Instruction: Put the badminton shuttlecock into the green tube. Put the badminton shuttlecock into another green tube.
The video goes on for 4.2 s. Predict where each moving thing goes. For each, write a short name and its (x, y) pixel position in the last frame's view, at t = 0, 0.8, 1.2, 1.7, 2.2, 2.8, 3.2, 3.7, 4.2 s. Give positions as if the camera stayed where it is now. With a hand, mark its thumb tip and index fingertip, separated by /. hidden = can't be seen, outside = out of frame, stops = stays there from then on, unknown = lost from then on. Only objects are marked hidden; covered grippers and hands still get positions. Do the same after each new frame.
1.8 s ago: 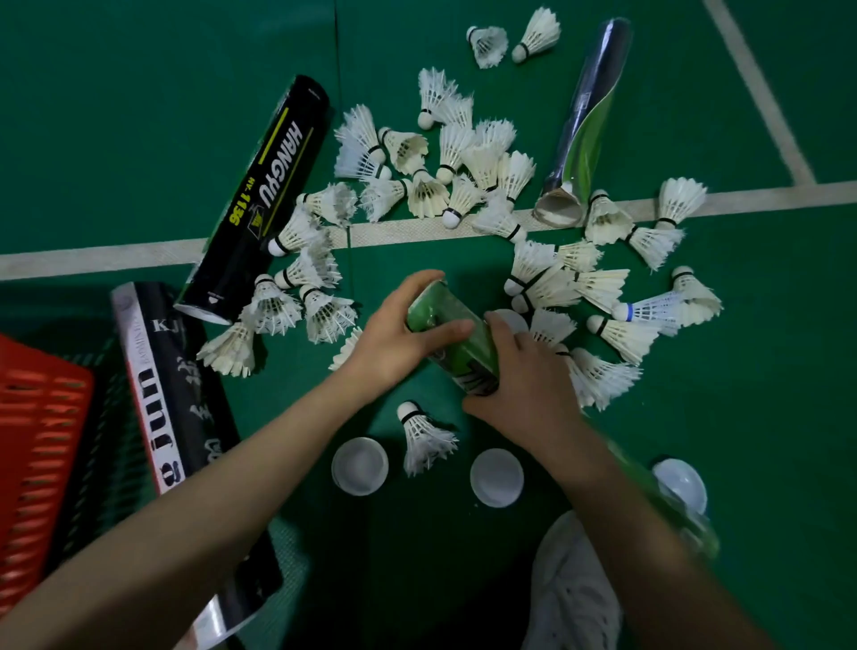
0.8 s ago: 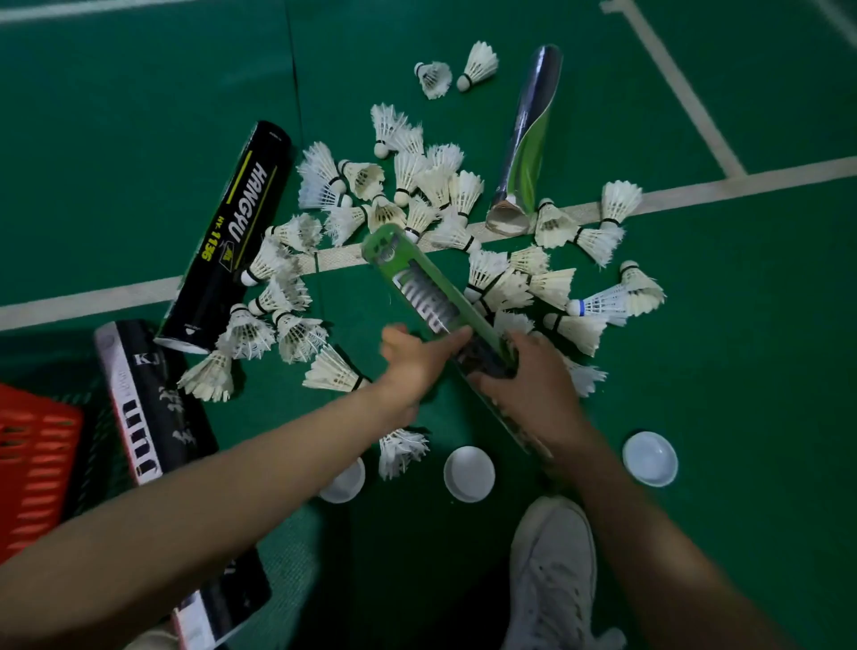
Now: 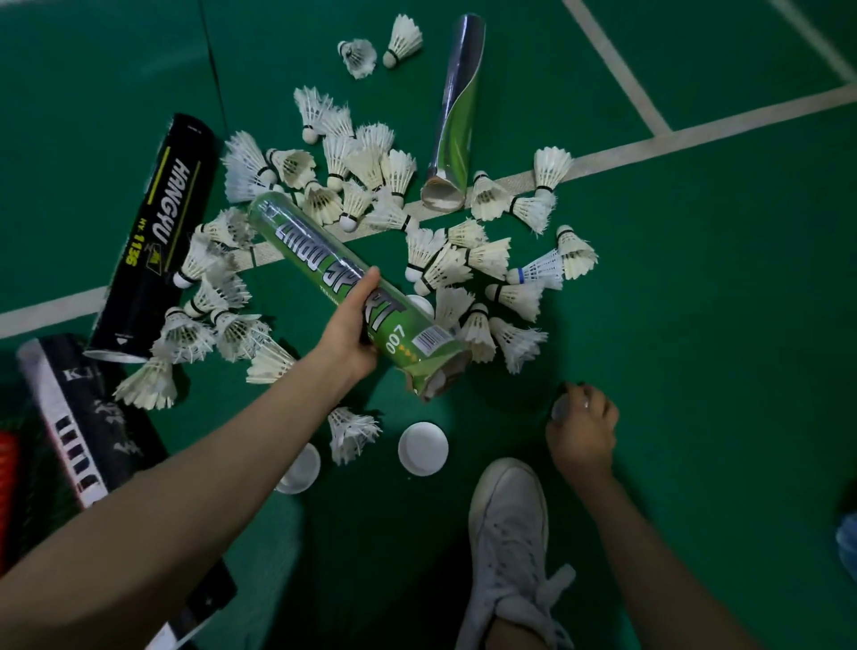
green tube with large lettering: (359, 291) (343, 265) (349, 223) (331, 256) (309, 253) (285, 294) (301, 282) (307, 285) (445, 176)
white plastic lid: (566, 409) (418, 297) (328, 161) (222, 115) (141, 91) outside (19, 155) (127, 145) (492, 262)
white shuttlecock: hidden (379, 308) (310, 192) (228, 192) (189, 199) hidden hidden hidden hidden
left hand: (392, 273)/(396, 291) (322, 205)/(357, 242) (294, 160)/(339, 190) (266, 217)/(293, 219) (229, 211)/(281, 233) (133, 177)/(167, 165) (150, 210)/(205, 177) (271, 291)/(232, 171) (433, 228)/(486, 142)
right hand: (559, 423)/(570, 388) (366, 313)/(418, 274) (270, 168)/(333, 151) (172, 174)/(224, 121) (105, 165)/(160, 99) outside outside/(29, 52) outside (458, 207)/(449, 230)

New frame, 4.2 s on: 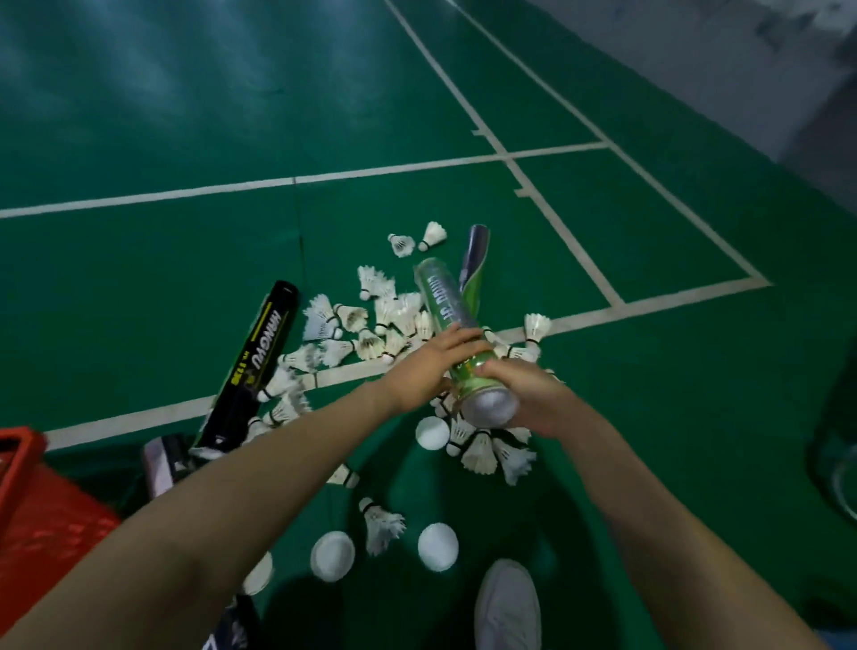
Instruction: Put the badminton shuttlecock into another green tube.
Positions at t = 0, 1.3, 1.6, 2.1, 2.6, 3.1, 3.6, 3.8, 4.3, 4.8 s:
green tube with large lettering: (461, 339) (593, 402) (603, 401) stops
green tube with dark stripe: (473, 272) (473, 272) (473, 272) (464, 278) (460, 283) (402, 256) (412, 322) (408, 397) (465, 490) (513, 534)
white plastic lid: (490, 406) hidden hidden hidden hidden hidden hidden hidden (564, 490) (564, 490)
left hand: (455, 380)/(487, 335) (490, 465)/(496, 437) (446, 408)/(447, 391) (398, 359)/(406, 332) (406, 325)/(407, 322) (377, 315)/(388, 323) (374, 378)/(370, 356) (364, 344)/(357, 342) (418, 421)/(380, 399) (425, 468)/(411, 472)
right hand: (472, 375)/(465, 383) (556, 452)/(579, 431) (475, 390)/(483, 369) (439, 325)/(458, 311) (436, 299)/(471, 297) (375, 316)/(407, 301) (377, 354)/(412, 336) (388, 435)/(412, 400) (419, 485)/(437, 436) (457, 525)/(476, 471)

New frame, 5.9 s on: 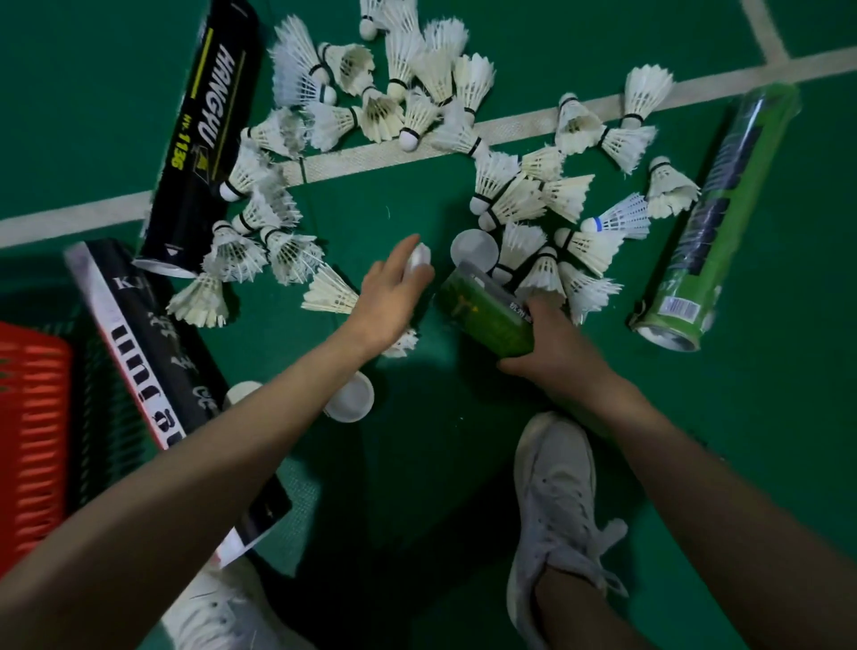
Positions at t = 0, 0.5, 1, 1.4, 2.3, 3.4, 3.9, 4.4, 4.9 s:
green tube with dark stripe: (576, 382) (543, 349) (540, 344) (530, 338) (519, 358) (500, 315) (451, 244) (488, 213) (553, 226)
white plastic lid: (419, 260) (411, 247) (415, 238) hidden hidden hidden hidden hidden hidden
white plastic lid: (348, 397) (348, 397) (348, 397) (348, 397) (348, 397) (354, 284) (356, 234) (364, 263) (364, 263)
left hand: (433, 264)/(421, 238) (416, 233)/(436, 217) (445, 254)/(430, 195) (443, 252)/(423, 204) (337, 314)/(330, 308) (348, 276)/(357, 254) (361, 239)/(340, 209) (417, 324)/(400, 259) (446, 296)/(440, 224)
right hand: (492, 365)/(519, 297) (462, 353)/(487, 282) (455, 334)/(480, 260) (451, 328)/(481, 258) (428, 354)/(449, 285) (417, 299)/(450, 229) (405, 130)/(454, 134) (528, 130)/(553, 173) (487, 253)/(495, 217)

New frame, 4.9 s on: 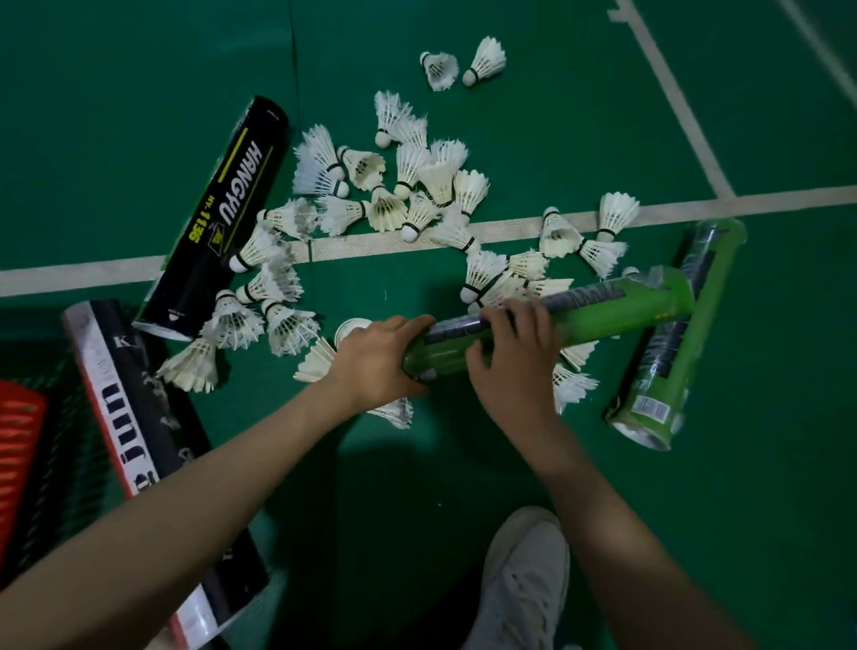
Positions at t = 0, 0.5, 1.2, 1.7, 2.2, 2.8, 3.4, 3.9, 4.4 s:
green tube with dark stripe: (536, 326) (636, 438) (601, 451) (594, 457) (580, 435) (612, 462) (617, 481) (613, 481) (625, 476)
white plastic lid: hidden hidden (467, 340) (475, 335) (427, 354) stops
white shuttlecock: (504, 336) (504, 336) (504, 336) (492, 334) (495, 300) hidden hidden hidden hidden
white shuttlecock: (501, 291) (501, 291) (501, 291) (501, 291) (501, 291) (516, 293) (506, 308) (524, 351) hidden
left hand: (434, 381)/(432, 313) (488, 389)/(500, 318) (464, 363)/(465, 320) (485, 323)/(482, 308) (481, 300)/(492, 308) (496, 313)/(538, 274) (512, 301)/(502, 302) (524, 342)/(539, 354) (500, 369)/(522, 347)
right hand: (475, 346)/(483, 312) (515, 414)/(542, 353) (543, 420)/(588, 380) (540, 427)/(577, 387) (523, 424)/(554, 376) (544, 446)/(578, 407) (550, 466)/(586, 423) (555, 467)/(590, 424) (569, 457)/(611, 424)

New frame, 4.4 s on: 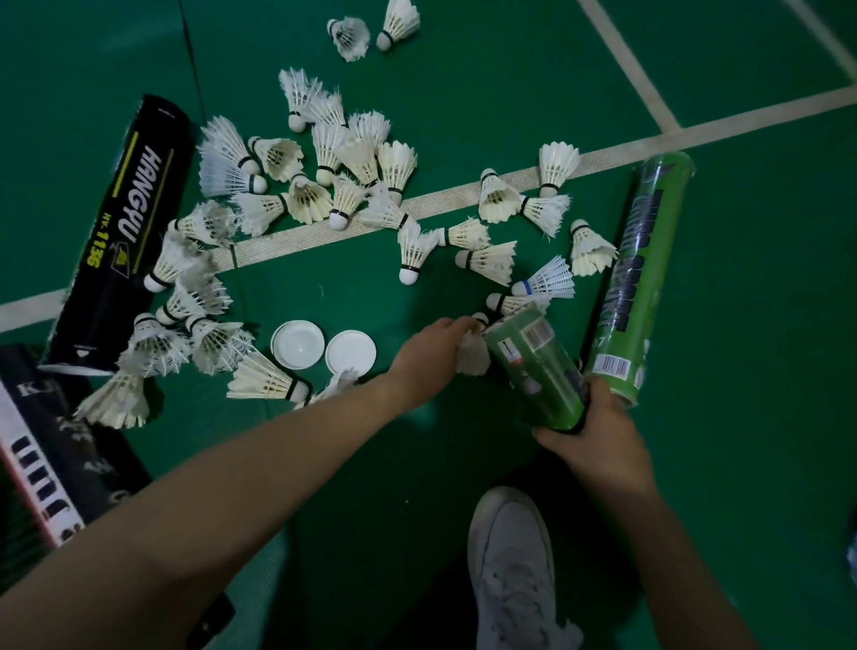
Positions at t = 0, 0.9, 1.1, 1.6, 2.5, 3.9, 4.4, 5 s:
green tube with dark stripe: (589, 442) (568, 441) (563, 426) (559, 426) (486, 408) (533, 445) (571, 435) (611, 440)
white shuttlecock: (414, 252) (414, 252) (414, 252) (398, 285) hidden hidden hidden hidden
white shuttlecock: (332, 391) (332, 391) (332, 391) (332, 391) (332, 391) (387, 321) hidden hidden
left hand: (452, 350)/(473, 323) (453, 297)/(471, 292) (436, 279)/(428, 247) (396, 276)/(394, 253) (330, 318)/(331, 300) (383, 316)/(395, 315) (482, 323)/(476, 321) (508, 309)/(531, 287)
right hand: (529, 432)/(571, 390) (493, 433)/(521, 382) (492, 415)/(525, 368) (488, 417)/(524, 373) (418, 402)/(452, 333) (465, 442)/(502, 367) (486, 418)/(531, 350) (560, 411)/(621, 368)

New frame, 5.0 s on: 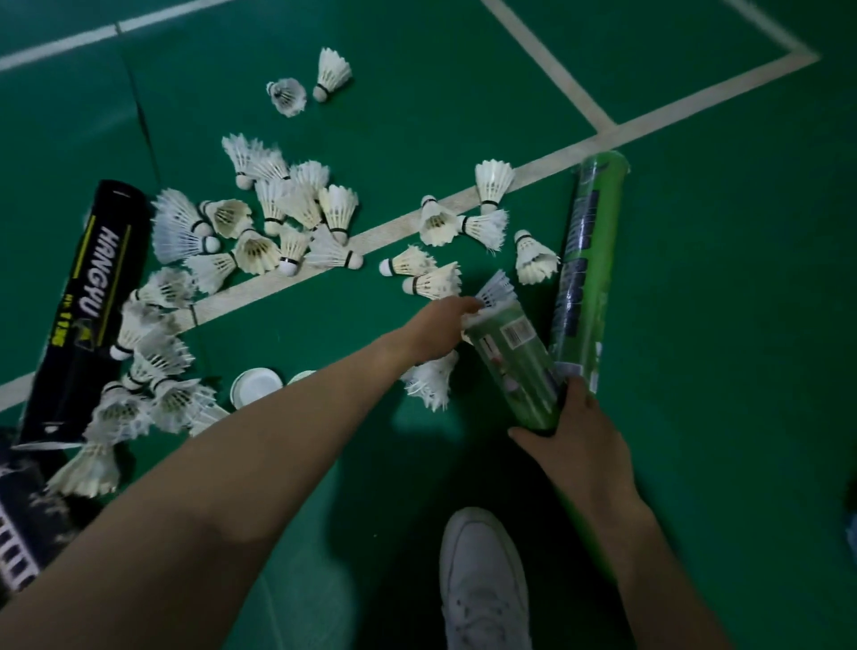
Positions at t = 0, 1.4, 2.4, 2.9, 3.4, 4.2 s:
green tube with dark stripe: (562, 449) (524, 470) (533, 461) (503, 472) (517, 447) (514, 443)
white shuttlecock: (471, 326) (407, 333) hidden hidden hidden hidden
white shuttlecock: (431, 379) (431, 379) (398, 370) (379, 342) hidden hidden
white shuttlecock: (434, 283) (434, 283) (434, 283) (434, 283) (434, 283) (419, 274)
left hand: (452, 329)/(475, 304) (399, 351)/(393, 344) (405, 372)/(384, 360) (388, 348)/(397, 304) (421, 283)/(437, 288) (411, 276)/(400, 270)
right hand: (507, 426)/(567, 373) (460, 463)/(505, 395) (470, 448)/(518, 393) (441, 468)/(480, 392) (443, 435)/(489, 375) (456, 434)/(506, 380)

